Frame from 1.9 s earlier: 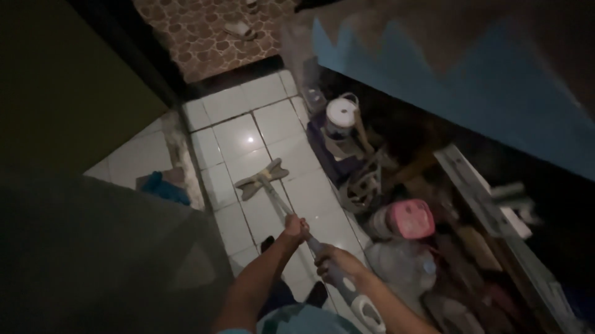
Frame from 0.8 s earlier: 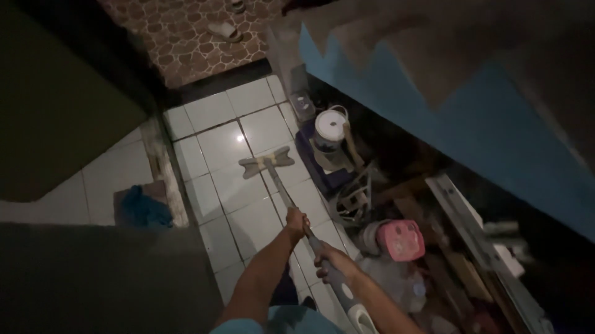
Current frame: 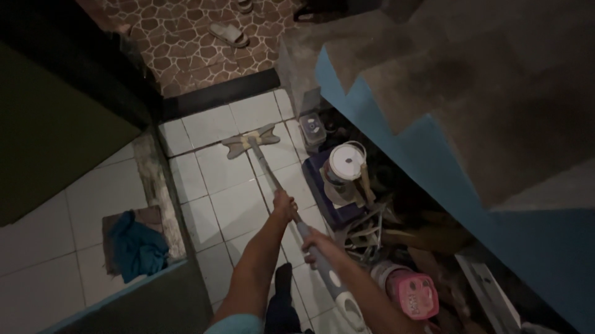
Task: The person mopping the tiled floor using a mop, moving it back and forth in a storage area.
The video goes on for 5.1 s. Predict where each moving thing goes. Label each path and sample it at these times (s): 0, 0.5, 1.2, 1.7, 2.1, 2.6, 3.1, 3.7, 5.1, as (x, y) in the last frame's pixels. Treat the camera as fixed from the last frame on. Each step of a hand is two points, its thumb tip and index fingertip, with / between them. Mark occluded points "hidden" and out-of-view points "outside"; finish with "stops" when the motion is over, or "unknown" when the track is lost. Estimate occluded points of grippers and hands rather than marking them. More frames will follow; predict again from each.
gray mop with butterfly-shaped head: (276, 185) (276, 210) (315, 305) (328, 333) (302, 302) (276, 224) (268, 236) outside outside
left hand: (280, 190)/(284, 190) (277, 209)/(284, 211) (315, 289)/(322, 294) (324, 306)/(333, 319) (300, 281)/(309, 291) (276, 221)/(284, 226) (269, 230)/(277, 235) (293, 318)/(305, 326) outside
right hand: (305, 245)/(301, 226) (309, 276)/(302, 252) outside outside outside (298, 290)/(300, 283) (290, 308)/(290, 286) outside outside

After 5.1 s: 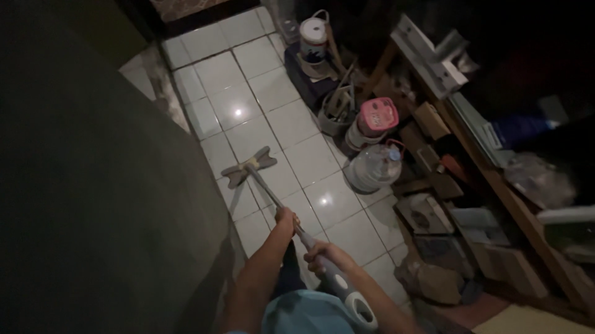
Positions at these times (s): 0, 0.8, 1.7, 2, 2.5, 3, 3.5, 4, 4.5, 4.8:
gray mop with butterfly-shaped head: (279, 204) (360, 261) (297, 185) (278, 179) (298, 196) (346, 239) (374, 286) (351, 247) (296, 180) (278, 161)
left hand: (279, 206)/(290, 211) (350, 254)/(360, 260) (294, 186)/(304, 194) (279, 183)/(286, 189) (306, 199)/(304, 201) (344, 237)/(347, 244) (364, 281)/(368, 286) (347, 246)/(351, 251) (301, 187)/(303, 188) (282, 165)/(287, 167)
right hand: (311, 254)/(309, 246) outside (316, 238)/(318, 230) (299, 232)/(299, 221) (331, 246)/(332, 241) (383, 308)/(385, 312) outside (378, 316)/(378, 317) (318, 230)/(321, 229) (295, 206)/(297, 202)

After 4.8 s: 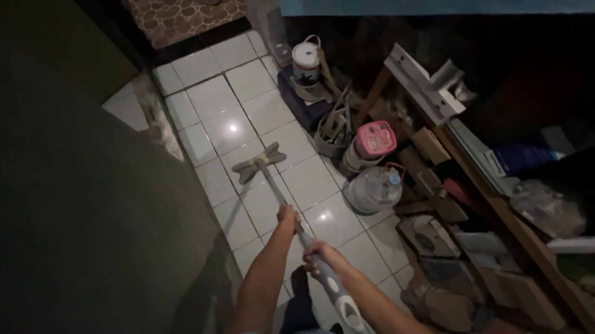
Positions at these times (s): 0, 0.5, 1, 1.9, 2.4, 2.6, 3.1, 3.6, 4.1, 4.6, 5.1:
gray mop with butterfly-shaped head: (283, 201) (286, 211) (322, 255) (300, 187) (273, 138) (270, 132) (279, 156) (303, 219) (304, 252) (273, 224) (248, 184)
left hand: (286, 201)/(291, 203) (290, 210)/(295, 212) (322, 249)/(330, 255) (306, 191)/(310, 194) (286, 150)/(287, 152) (282, 144)/(284, 145) (290, 163)/(290, 163) (308, 220)/(307, 215) (305, 247)/(307, 245) (281, 222)/(287, 222) (263, 191)/(266, 192)
right hand: (306, 253)/(307, 247) (318, 260)/(317, 256) (368, 311)/(371, 317) (332, 230)/(335, 230) (296, 168)/(295, 163) (293, 159)/(295, 158) (306, 185)/(306, 184) (339, 266)/(344, 271) (345, 302)/(350, 308) (308, 271)/(307, 263) (274, 213)/(277, 213)

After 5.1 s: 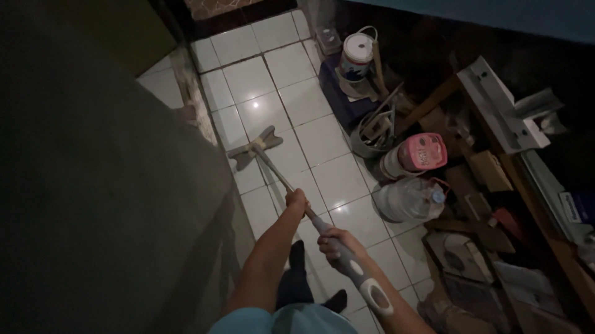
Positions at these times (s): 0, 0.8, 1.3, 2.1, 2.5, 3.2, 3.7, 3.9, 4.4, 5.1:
gray mop with butterfly-shaped head: (288, 186) (300, 199) (354, 251) (386, 261) (354, 210) (327, 171) (344, 209) (360, 238) (387, 284) (332, 193)
left hand: (298, 192)/(299, 193) (306, 207)/(298, 201) (350, 250)/(347, 244) (375, 253)/(380, 261) (349, 211)/(354, 216) (324, 178)/(327, 182) (340, 213)/(341, 213) (353, 236)/(352, 235) (374, 281)/(377, 279) (327, 194)/(333, 198)
right hand: (323, 231)/(324, 230) (336, 252)/(336, 257) (403, 329)/outside outside (379, 277)/(378, 272) (339, 227)/(340, 220) (362, 274)/(363, 271) (380, 310)/(382, 320) outside (356, 254)/(356, 253)

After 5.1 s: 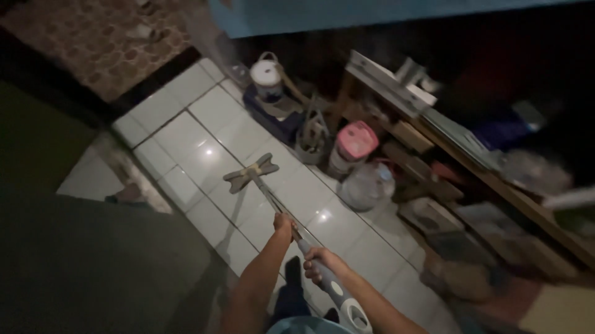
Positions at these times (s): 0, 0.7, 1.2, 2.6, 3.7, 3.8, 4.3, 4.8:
gray mop with butterfly-shaped head: (277, 209) (247, 174) (258, 187) (209, 144) (241, 166) (246, 173) (257, 196) (245, 179)
left hand: (280, 210)/(286, 211) (256, 179)/(261, 181) (270, 188)/(271, 188) (225, 149)/(227, 151) (255, 169)/(255, 169) (260, 174)/(261, 175) (270, 196)/(270, 197) (262, 182)/(261, 181)
right hand: (307, 256)/(309, 255) (272, 207)/(269, 202) (292, 216)/(293, 220) (228, 159)/(227, 156) (271, 188)/(274, 191) (278, 196)/(280, 200) (291, 228)/(295, 232) (276, 203)/(281, 206)

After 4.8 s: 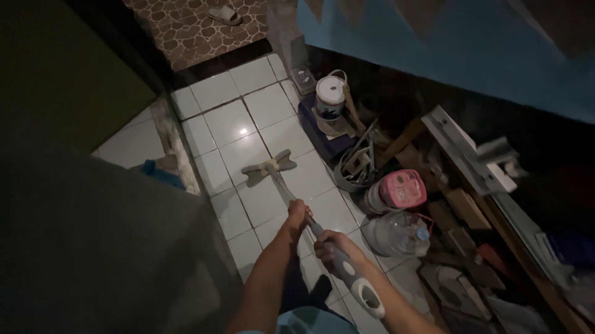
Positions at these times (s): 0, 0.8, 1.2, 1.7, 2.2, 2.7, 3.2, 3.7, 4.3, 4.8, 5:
gray mop with butterfly-shaped head: (290, 197) (259, 134) (270, 147) (294, 184) (321, 229) (310, 206) (286, 154) (270, 108) (283, 109) (312, 160) (336, 199)
left hand: (301, 200)/(300, 198) (271, 143)/(271, 144) (280, 156)/(280, 156) (304, 191)/(305, 193) (327, 230)/(330, 236) (317, 213)/(316, 211) (297, 158)/(302, 161) (278, 128)/(286, 131) (311, 141)/(300, 145) (337, 192)/(329, 192) (355, 229)/(347, 228)
right hand: (321, 238)/(325, 243) (275, 159)/(274, 159) (289, 184)/(295, 168) (331, 246)/(321, 209) (364, 300)/(352, 264) (340, 266)/(333, 240) (320, 168)/(305, 168) (296, 131)/(297, 137) (313, 137)/(313, 147) (362, 209)/(361, 220) (393, 274)/(391, 283)

